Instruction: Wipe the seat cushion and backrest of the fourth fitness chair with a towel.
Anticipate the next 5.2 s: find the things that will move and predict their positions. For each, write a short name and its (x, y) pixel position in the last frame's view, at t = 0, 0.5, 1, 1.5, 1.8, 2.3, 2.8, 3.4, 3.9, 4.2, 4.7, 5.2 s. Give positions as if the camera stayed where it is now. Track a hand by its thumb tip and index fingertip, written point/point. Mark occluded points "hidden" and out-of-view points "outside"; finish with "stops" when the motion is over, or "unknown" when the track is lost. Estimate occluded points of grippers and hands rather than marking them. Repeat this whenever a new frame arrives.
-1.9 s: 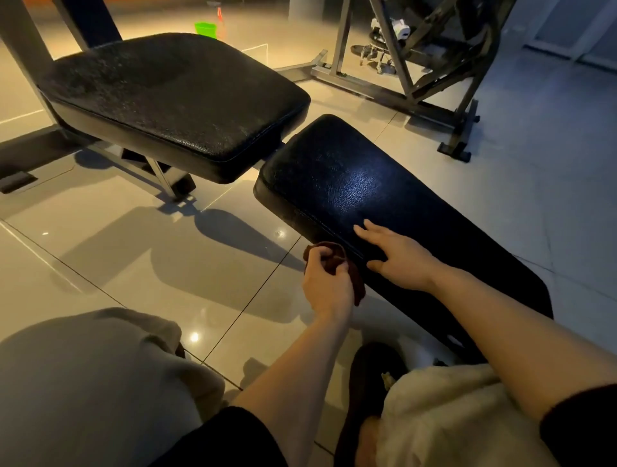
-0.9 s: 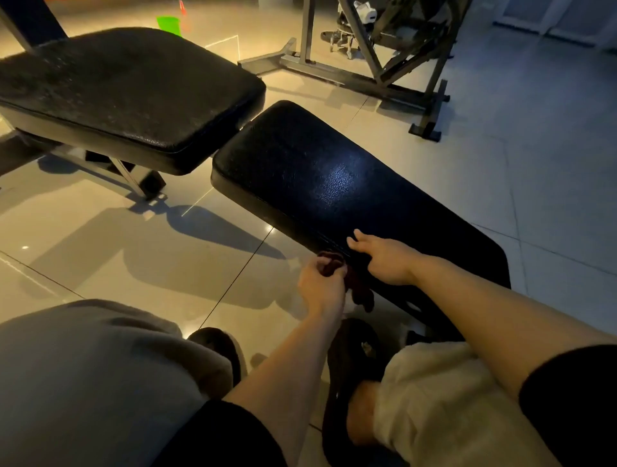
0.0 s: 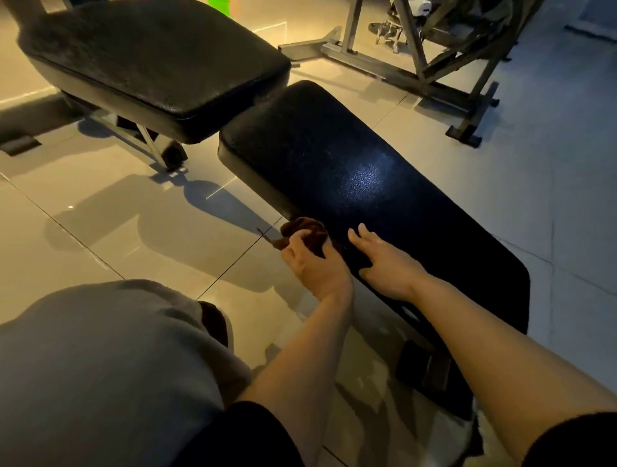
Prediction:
dark red towel: (307, 234) (295, 231) (303, 225) (302, 242) (327, 260) (319, 270) (328, 266) (303, 239) (294, 227) (310, 261) (300, 226) (291, 227)
left hand: (323, 239)/(307, 233) (324, 231)/(313, 223) (343, 237)/(342, 224) (337, 249)/(337, 233) (336, 261)/(326, 249) (327, 262)/(311, 258) (336, 260)/(325, 256) (317, 235)/(294, 227) (310, 221)/(285, 217) (331, 263)/(314, 252) (318, 222)/(292, 218) (308, 223)/(286, 217)
right hand: (366, 268)/(348, 226) (359, 267)/(347, 225) (354, 264)/(345, 226) (355, 266)/(347, 225) (353, 267)/(347, 225) (348, 269)/(347, 224) (348, 271)/(346, 223) (343, 275)/(347, 222) stops

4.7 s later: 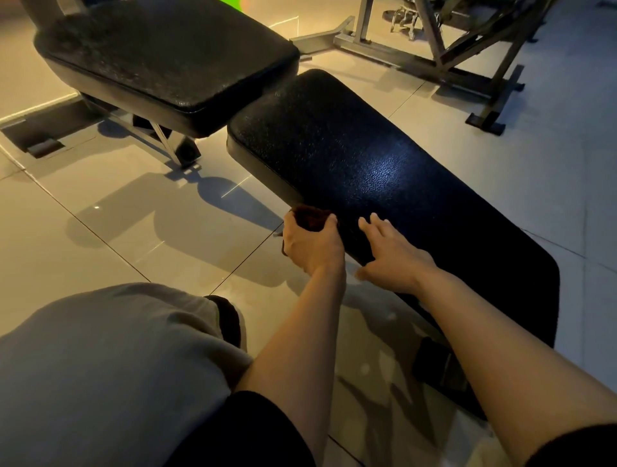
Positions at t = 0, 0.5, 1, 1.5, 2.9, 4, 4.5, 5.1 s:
dark red towel: (310, 219) (302, 219) (312, 220) (380, 282) (421, 324) (417, 320) (389, 318) (427, 317)
left hand: (329, 214)/(303, 210) (319, 215)/(296, 209) (329, 218)/(307, 210) (387, 281)/(360, 272) (433, 326)/(428, 320) (440, 323)/(432, 311) (417, 313)/(415, 309) (443, 319)/(430, 317)
right hand: (358, 270)/(361, 214) (356, 271)/(361, 213) (387, 267)/(381, 229) (452, 308)/(443, 271) (459, 319)/(439, 272) (471, 319)/(439, 274) (473, 318)/(438, 274) (475, 319)/(444, 276)

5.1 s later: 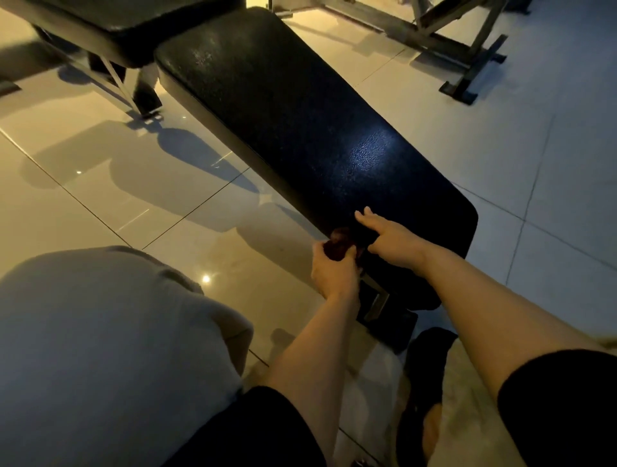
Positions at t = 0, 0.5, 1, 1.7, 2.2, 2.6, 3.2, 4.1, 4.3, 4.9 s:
dark red towel: (337, 246) (337, 235) (302, 225) (318, 229) (329, 254) (321, 234) (329, 243) (319, 236) (316, 243) (400, 304)
left hand: (350, 248)/(340, 246) (350, 237)/(341, 233) (334, 228)/(325, 226) (325, 225)/(339, 235) (344, 254)/(340, 259) (339, 240)/(336, 249) (340, 242)/(331, 240) (326, 234)/(321, 232) (350, 253)/(345, 246) (407, 307)/(407, 302)
right hand: (376, 247)/(357, 210) (378, 250)/(356, 213) (374, 249)/(356, 211) (370, 248)/(353, 211) (364, 250)/(353, 211) (364, 249)/(352, 210) (362, 249)/(352, 210) (374, 247)/(354, 210) (397, 250)/(376, 223) (426, 290)/(411, 248)

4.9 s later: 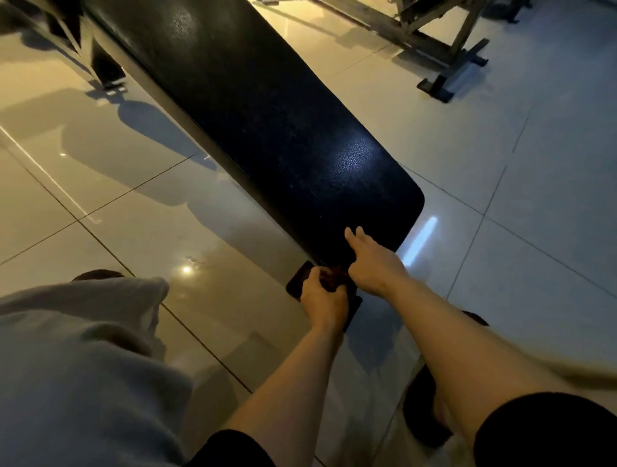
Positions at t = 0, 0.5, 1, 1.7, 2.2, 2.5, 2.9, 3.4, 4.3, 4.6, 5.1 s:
dark red towel: (331, 279) (331, 280) (321, 275) (295, 257) (312, 275) (327, 284) (301, 261) (287, 252) (314, 274) (332, 287) (282, 238)
left hand: (339, 283)/(336, 277) (336, 294)/(336, 280) (326, 284)/(326, 274) (303, 263)/(298, 253) (320, 280)/(317, 270) (338, 295)/(336, 284) (303, 261)/(305, 258) (289, 251)/(289, 246) (324, 274)/(314, 269) (348, 294)/(338, 289) (319, 238)/(300, 235)

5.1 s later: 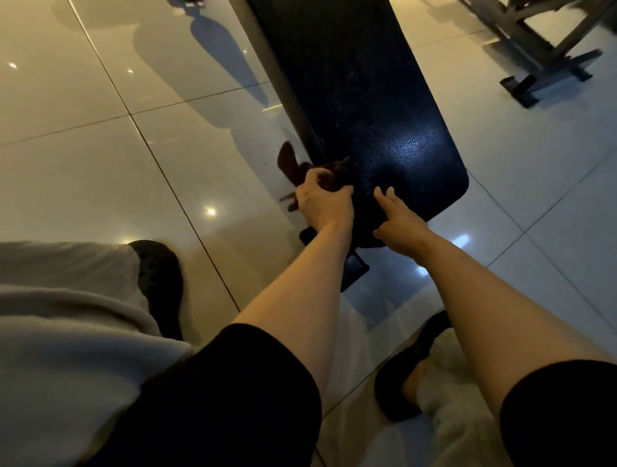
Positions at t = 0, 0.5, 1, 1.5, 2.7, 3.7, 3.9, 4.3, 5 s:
dark red towel: (313, 173) (346, 242) (458, 318) (523, 352) (454, 234) (440, 235) (456, 222) (436, 223) (425, 233)
left hand: (348, 185)/(331, 175) (364, 253)/(362, 240) (454, 323)/(463, 298) (520, 340)/(534, 331) (427, 276)/(438, 235) (395, 282)/(404, 235) (394, 280)/(404, 236) (394, 280)/(403, 235) (399, 280)/(406, 235)
right hand: (379, 228)/(378, 185) (413, 271)/(400, 237) (467, 319)/(448, 281) (528, 347)/(508, 325) (460, 241)/(458, 222) (445, 226)/(449, 222) (433, 229)/(440, 225) (429, 229)/(445, 212) (415, 237)/(428, 225)

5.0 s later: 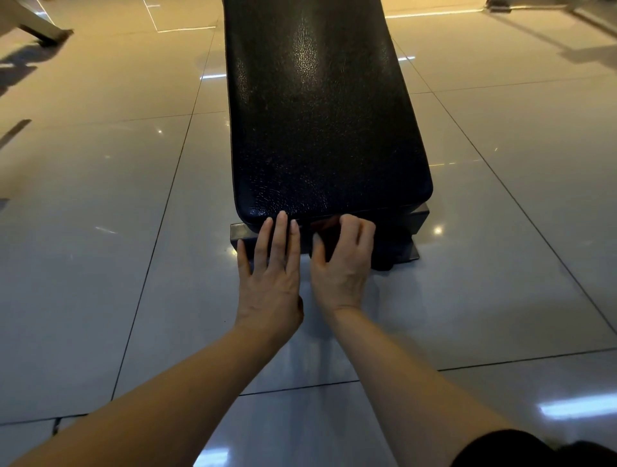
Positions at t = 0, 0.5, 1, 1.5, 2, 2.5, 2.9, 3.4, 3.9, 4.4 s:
dark red towel: (330, 236) (332, 235) (285, 239) (266, 237) (276, 237) (282, 240) (270, 241) (294, 243) (304, 243) (318, 244)
left hand: (294, 294)/(288, 222) (293, 299)/(289, 224) (241, 288)/(239, 220) (235, 288)/(237, 222) (242, 285)/(245, 219) (242, 285)/(245, 219) (242, 283)/(244, 219) (237, 284)/(243, 218) stops
right hand: (317, 237)/(333, 224) (324, 237)/(336, 225) (279, 245)/(288, 232) (259, 241)/(268, 231) (272, 243)/(281, 228) (277, 244)/(288, 231) (263, 249)/(271, 235) (286, 245)/(295, 231) (298, 245)/(307, 231) (307, 242)/(317, 231)

